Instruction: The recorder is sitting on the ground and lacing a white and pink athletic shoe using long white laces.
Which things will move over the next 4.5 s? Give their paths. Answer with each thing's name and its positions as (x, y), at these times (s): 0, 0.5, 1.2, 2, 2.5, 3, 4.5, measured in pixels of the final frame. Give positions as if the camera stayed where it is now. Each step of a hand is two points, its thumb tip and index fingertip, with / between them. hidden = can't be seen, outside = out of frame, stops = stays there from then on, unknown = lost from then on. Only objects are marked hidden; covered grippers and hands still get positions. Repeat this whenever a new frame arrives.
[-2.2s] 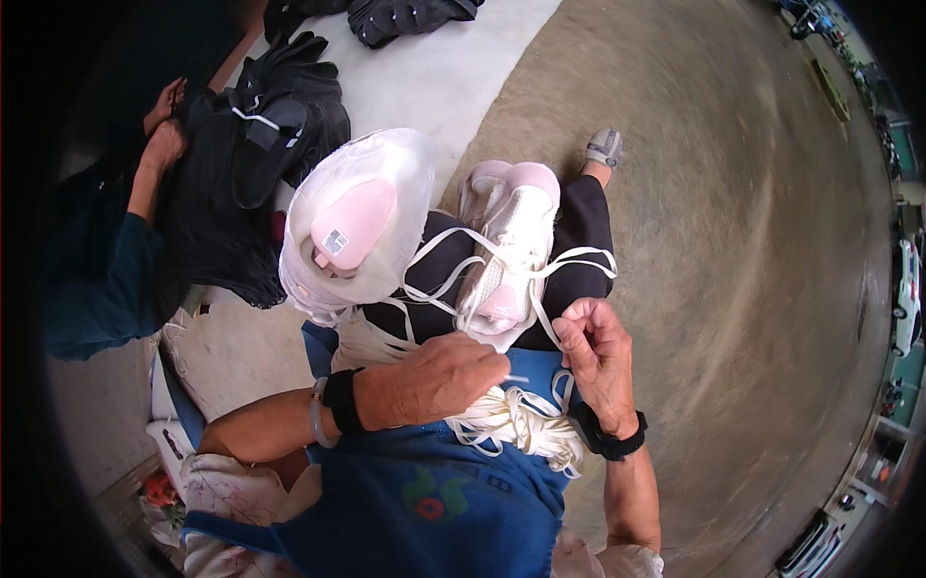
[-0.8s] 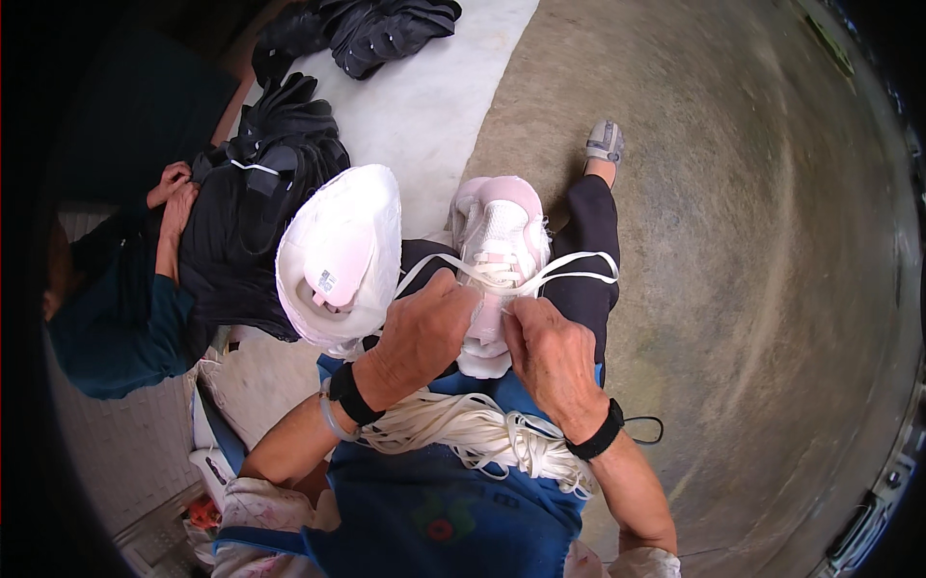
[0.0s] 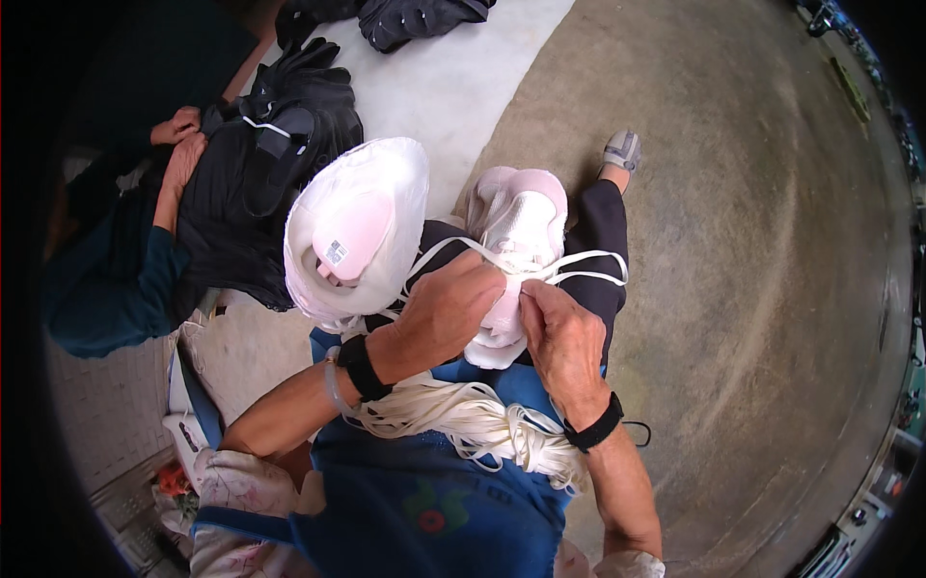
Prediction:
long white shoelace: (530, 275) (529, 273) (533, 270) (532, 269) (534, 269) (535, 272) (541, 292)
left hand: (491, 292)/(491, 292) (475, 298)/(485, 283) (481, 301)/(491, 287) (491, 287)/(493, 276) (495, 284)/(496, 274) (493, 284)/(498, 273) (521, 420)/(537, 399)
right hand: (528, 303)/(529, 290) (526, 301)/(528, 287) (529, 300)/(528, 285) (527, 298)/(526, 283) (526, 298)/(524, 287) (526, 300)/(525, 285) (579, 340)/(580, 335)

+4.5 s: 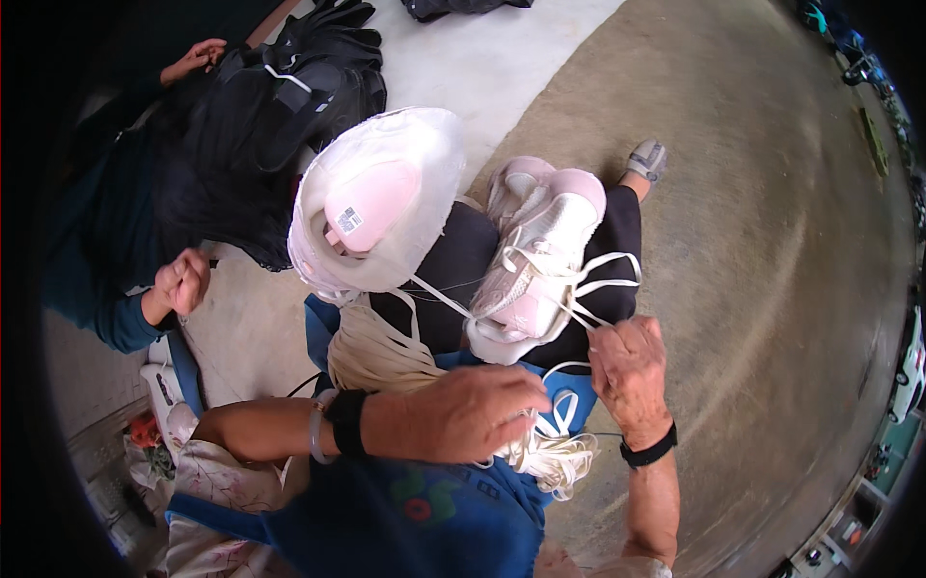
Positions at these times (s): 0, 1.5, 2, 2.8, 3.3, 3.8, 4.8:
long white shoelace: (561, 293) (553, 284) (551, 279) (551, 271) (559, 278) (558, 293) (571, 286)
left hand: (525, 421)/(543, 402) (483, 307)/(515, 287) (485, 293)/(493, 266) (488, 295)/(507, 263) (488, 296)/(517, 260) (493, 305)/(517, 278) (521, 367)/(537, 348)
right hand: (590, 346)/(593, 342) (576, 340)/(574, 325) (559, 333)/(558, 313) (540, 311)/(543, 298) (544, 316)/(548, 303) (573, 347)/(572, 336) (597, 344)/(588, 331)

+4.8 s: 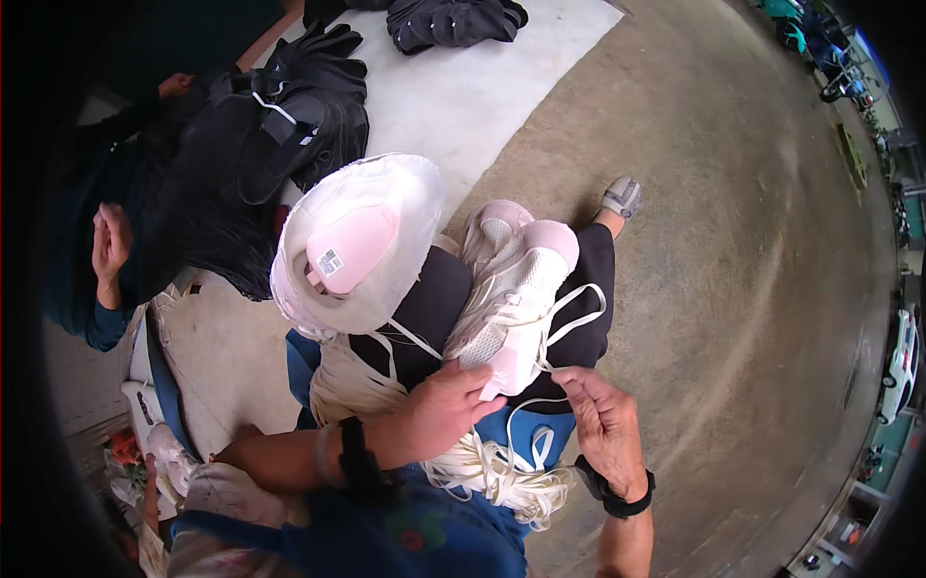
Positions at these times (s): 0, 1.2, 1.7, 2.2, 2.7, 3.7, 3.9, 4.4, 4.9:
long white shoelace: (543, 329) (532, 345) (531, 351) (543, 352) (554, 365) (513, 324) (511, 324) (535, 374) (543, 375)
left hand: (496, 405)/(511, 387) (495, 367)/(511, 358) (491, 364)/(504, 348) (498, 364)/(512, 341) (507, 353)/(517, 332) (497, 364)/(513, 346) (498, 366)/(515, 348) (475, 374)/(503, 361) (487, 369)/(504, 359)
right hand: (569, 384)/(559, 372) (557, 385)/(555, 376) (577, 369)/(575, 375) (629, 434)/(595, 439) outside (542, 358)/(549, 344) (548, 368)/(553, 357) (463, 383)/(464, 369) (489, 396)/(493, 354)

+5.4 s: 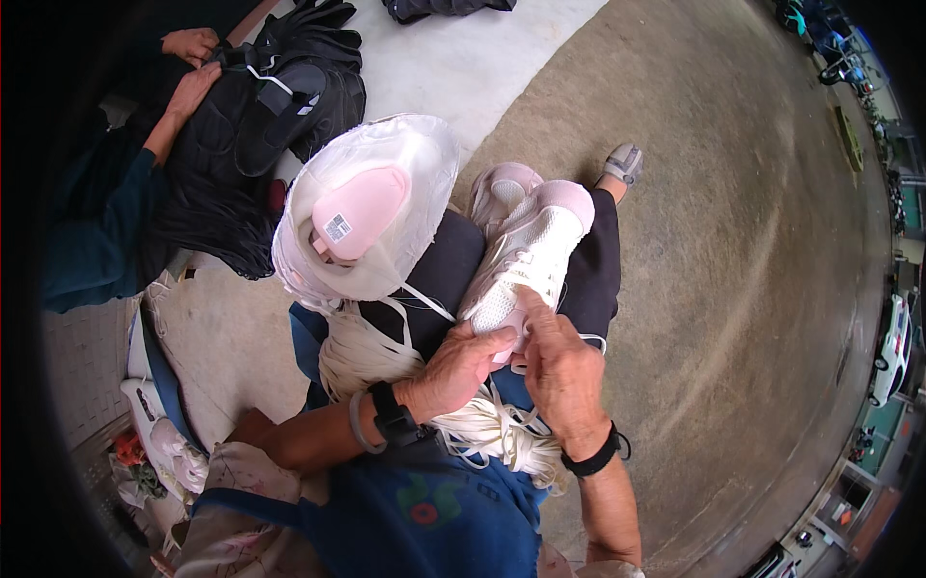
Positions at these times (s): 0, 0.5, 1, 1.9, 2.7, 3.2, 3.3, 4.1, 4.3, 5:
long white shoelace: (525, 272) (554, 327) (552, 304) (554, 313) (531, 338) (558, 332) (549, 323) (549, 310) stops
left hand: (505, 331)/(524, 312) (494, 330)/(518, 324) (486, 321)/(508, 318) (490, 325)/(512, 318) (473, 328)/(498, 364) (519, 362)/(536, 381) (539, 392)/(543, 407) (524, 423)/(520, 412) (507, 310)/(500, 299) (496, 306)/(496, 300)
right hand: (535, 344)/(531, 296) (515, 401)/(499, 390) (547, 343)/(548, 320) (550, 358)/(558, 352) (493, 410)/(494, 417) (598, 464)/(577, 453) (640, 471)/(623, 452) (541, 341)/(551, 332) (545, 333)/(551, 323) (577, 357)/(553, 320)

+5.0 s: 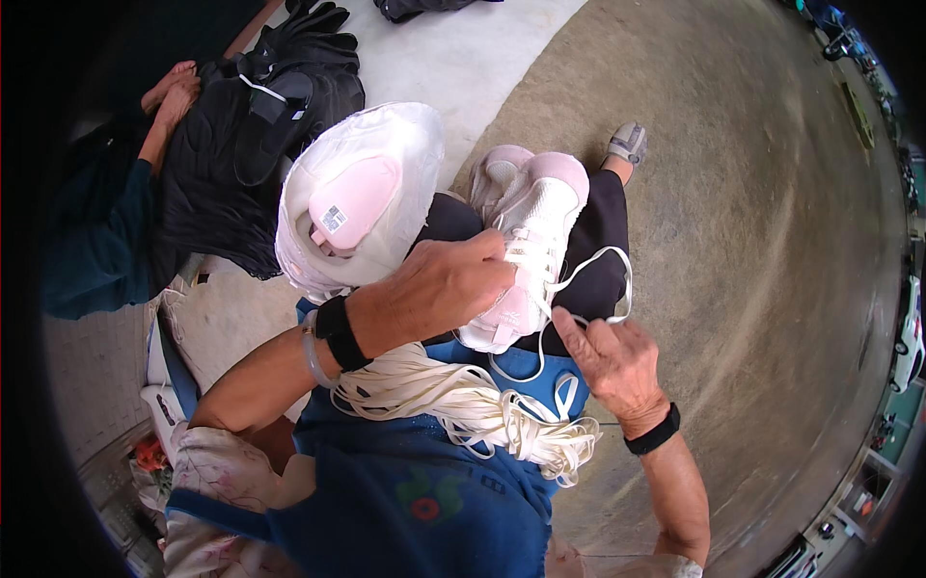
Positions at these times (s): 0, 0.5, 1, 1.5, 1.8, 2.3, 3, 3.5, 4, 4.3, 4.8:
long white shoelace: (551, 289) (548, 292) (546, 291) (539, 283) (541, 281) (537, 269) (529, 260) (526, 248) (526, 246) (517, 243) (514, 272)
left hand: (494, 289)/(493, 282) (477, 349)/(478, 341) (487, 313)/(506, 302) (506, 302)/(524, 289) (508, 275)/(526, 280) (511, 277)/(521, 282) (508, 289)/(523, 289) (521, 317)/(521, 311) (519, 321)/(529, 311) (505, 328)/(519, 326) (472, 263)/(499, 298)
right hand: (583, 340)/(553, 300) (601, 335)/(608, 311) (584, 304)/(577, 284) (556, 297)/(555, 283) (552, 298)/(554, 287) (547, 300)/(549, 292) (542, 299)/(528, 277) (523, 299)/(523, 279) (527, 301)/(530, 278) (511, 264)/(517, 264) (330, 470)/(323, 457)

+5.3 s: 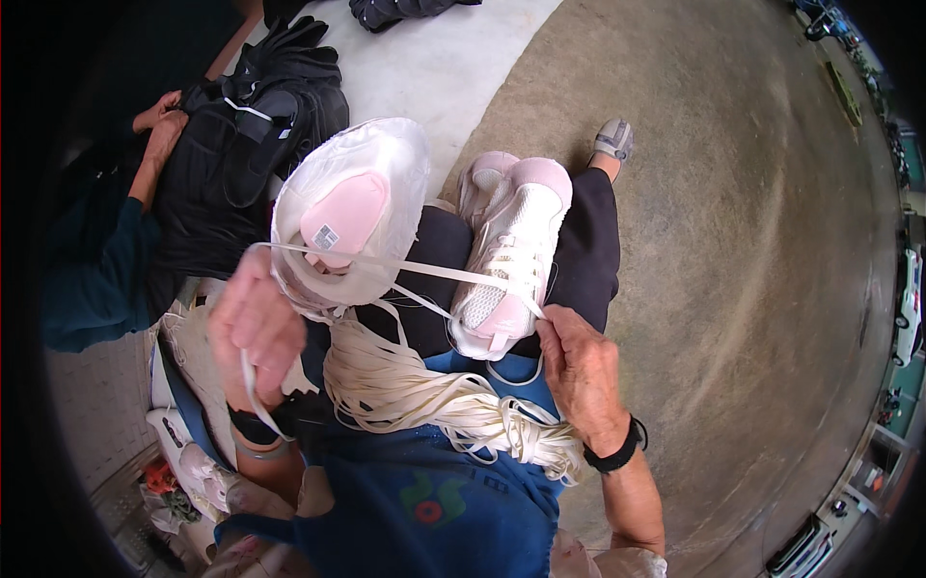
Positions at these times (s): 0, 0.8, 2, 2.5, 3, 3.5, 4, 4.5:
long white shoelace: (502, 285) (505, 286) (507, 283) (505, 279) (494, 276) (472, 265) (530, 288) (532, 282)
left hand: (242, 259)/(256, 264) (187, 311)/(196, 292) (470, 312)/(485, 334) (242, 270)/(279, 273) (223, 275)/(254, 276) (475, 298)/(468, 294) (519, 290)/(520, 271) (521, 287)/(523, 270)
right hand: (544, 329)/(546, 314) (577, 327)/(587, 322) (539, 320)/(550, 316) (558, 321)/(558, 320) (540, 298)/(536, 283) (533, 296)/(532, 284) (548, 293)/(543, 284) (543, 286)/(541, 281)

